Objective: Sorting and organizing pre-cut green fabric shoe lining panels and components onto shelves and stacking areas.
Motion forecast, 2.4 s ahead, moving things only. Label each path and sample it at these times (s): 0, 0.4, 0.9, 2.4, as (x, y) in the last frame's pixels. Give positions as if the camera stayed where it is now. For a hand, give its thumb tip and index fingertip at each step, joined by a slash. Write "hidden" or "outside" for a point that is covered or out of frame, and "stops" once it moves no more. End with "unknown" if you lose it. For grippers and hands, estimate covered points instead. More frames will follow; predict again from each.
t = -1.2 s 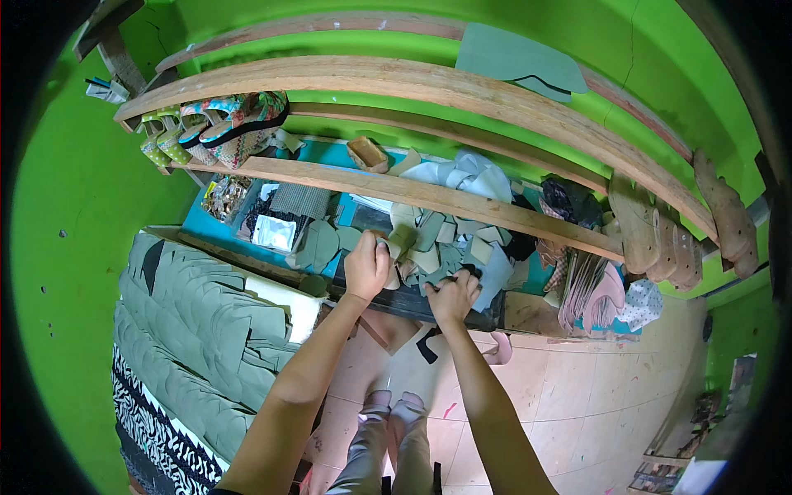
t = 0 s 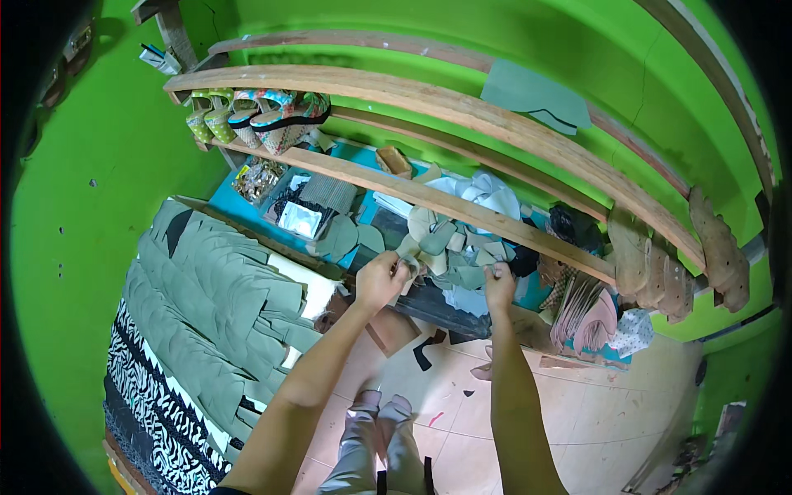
green fabric lining strip: (445, 269) (457, 267) (409, 264) (266, 319)
left hand: (403, 263)/(395, 266) (426, 268)/(416, 273) (378, 265)/(368, 271) (258, 338)/(252, 338)
right hand: (487, 269)/(495, 266) (488, 262)/(485, 262) (440, 267)/(426, 264) (275, 286)/(280, 286)

